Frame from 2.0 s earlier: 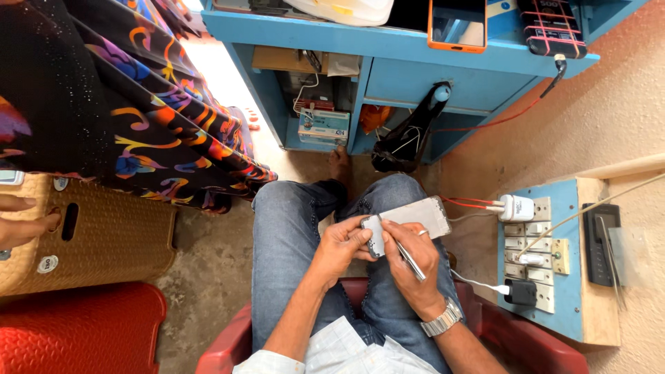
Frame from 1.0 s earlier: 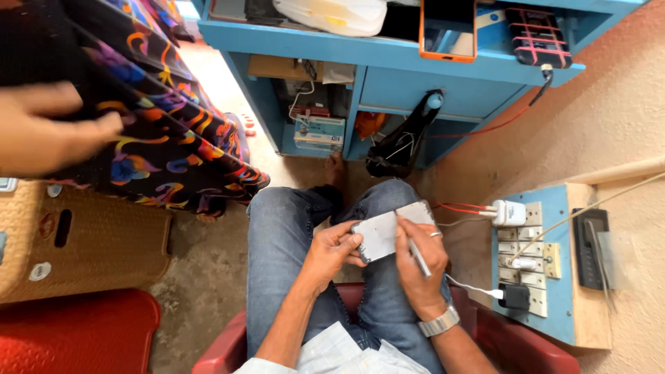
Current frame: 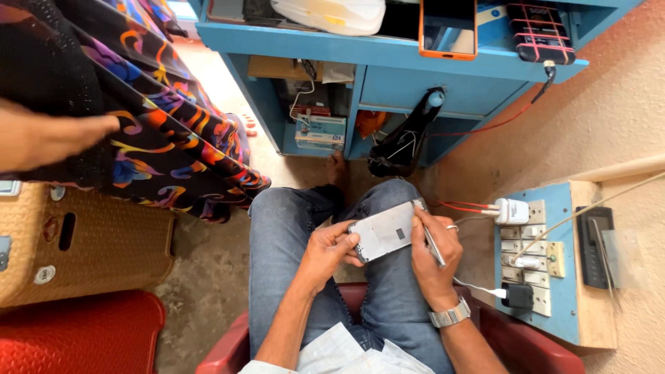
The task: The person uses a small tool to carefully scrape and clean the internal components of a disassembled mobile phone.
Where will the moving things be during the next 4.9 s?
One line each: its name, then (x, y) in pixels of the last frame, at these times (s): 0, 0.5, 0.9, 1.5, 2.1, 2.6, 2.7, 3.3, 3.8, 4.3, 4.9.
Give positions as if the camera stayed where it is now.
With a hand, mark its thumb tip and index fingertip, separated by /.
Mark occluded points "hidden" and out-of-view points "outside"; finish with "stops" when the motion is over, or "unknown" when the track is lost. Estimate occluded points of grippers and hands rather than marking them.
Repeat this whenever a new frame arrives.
slim metal scraping tool: (429, 238) (391, 254) (395, 253) (408, 248) (431, 241) (387, 258) (385, 256) (389, 255) (379, 256) stops
right hand: (412, 220)/(413, 208) (374, 238)/(376, 230) (375, 237)/(378, 229) (384, 231)/(386, 228) (411, 221)/(414, 217) (372, 238)/(375, 231) (362, 244)/(364, 234) (368, 238)/(370, 230) (360, 241)/(362, 233) stops

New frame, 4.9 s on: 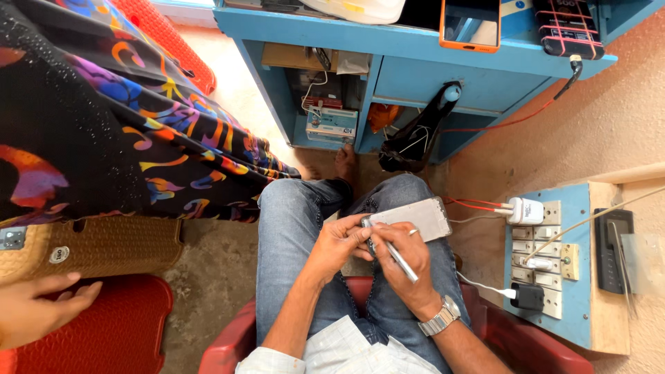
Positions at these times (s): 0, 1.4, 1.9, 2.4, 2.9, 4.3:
gray disassembled phone frame: (407, 225) (402, 239) (403, 242) stops
slim metal scraping tool: (395, 255) (459, 234) (426, 237) (415, 240) (439, 238) (432, 238)
left hand: (367, 229)/(376, 218) (393, 247)/(391, 240) (386, 221)/(389, 219) (388, 225)/(392, 219) stops
right hand: (376, 236)/(379, 228) (442, 214)/(439, 202) (407, 221)/(408, 207) (394, 226)/(396, 211) (422, 216)/(425, 206) (418, 216)/(420, 205)

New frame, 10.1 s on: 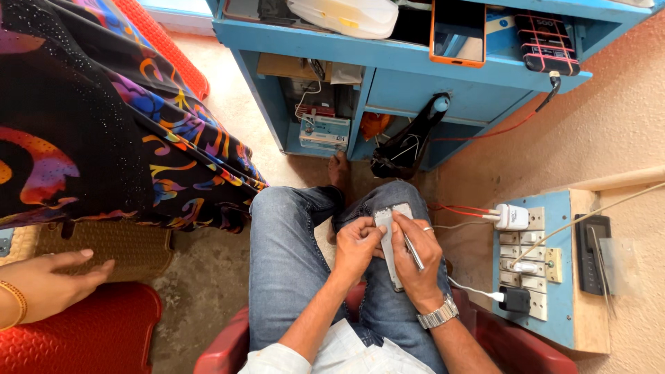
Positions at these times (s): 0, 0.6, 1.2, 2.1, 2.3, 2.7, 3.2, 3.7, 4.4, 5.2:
gray disassembled phone frame: (400, 246) (400, 247) (400, 248) (400, 247) (398, 247) (397, 250) (398, 247) (383, 262) (380, 261) (379, 258)

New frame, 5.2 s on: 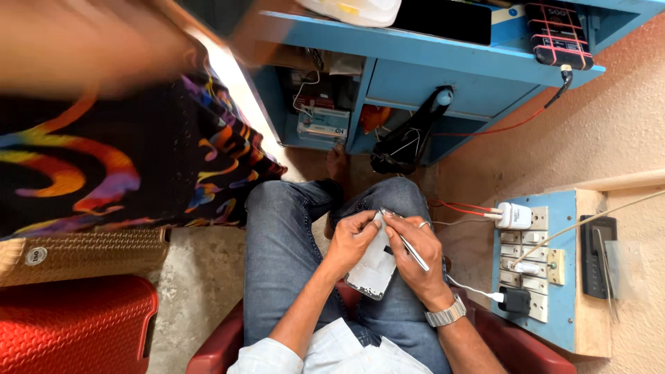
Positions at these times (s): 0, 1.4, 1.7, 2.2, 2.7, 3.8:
gray disassembled phone frame: (377, 255) (376, 255) (376, 255) (387, 249) (397, 248) (396, 249)

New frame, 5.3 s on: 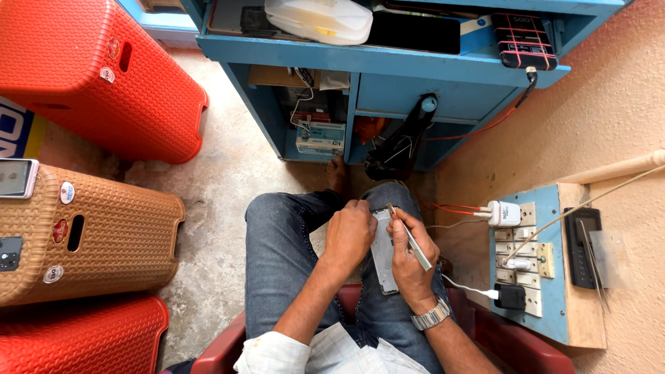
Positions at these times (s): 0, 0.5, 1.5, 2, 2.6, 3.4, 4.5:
slim metal scraping tool: (412, 242) (408, 241) (392, 243) (395, 240) (395, 239) (399, 240) (409, 239)
left hand: (373, 215)/(366, 212) (370, 218)/(366, 213) (368, 230)/(371, 220) stops
right hand: (395, 223)/(396, 213) (391, 225)/(392, 218) (373, 230)/(374, 219) (375, 229)/(376, 217) (374, 228)/(375, 217) (379, 225)/(382, 215) (393, 221)/(396, 213)

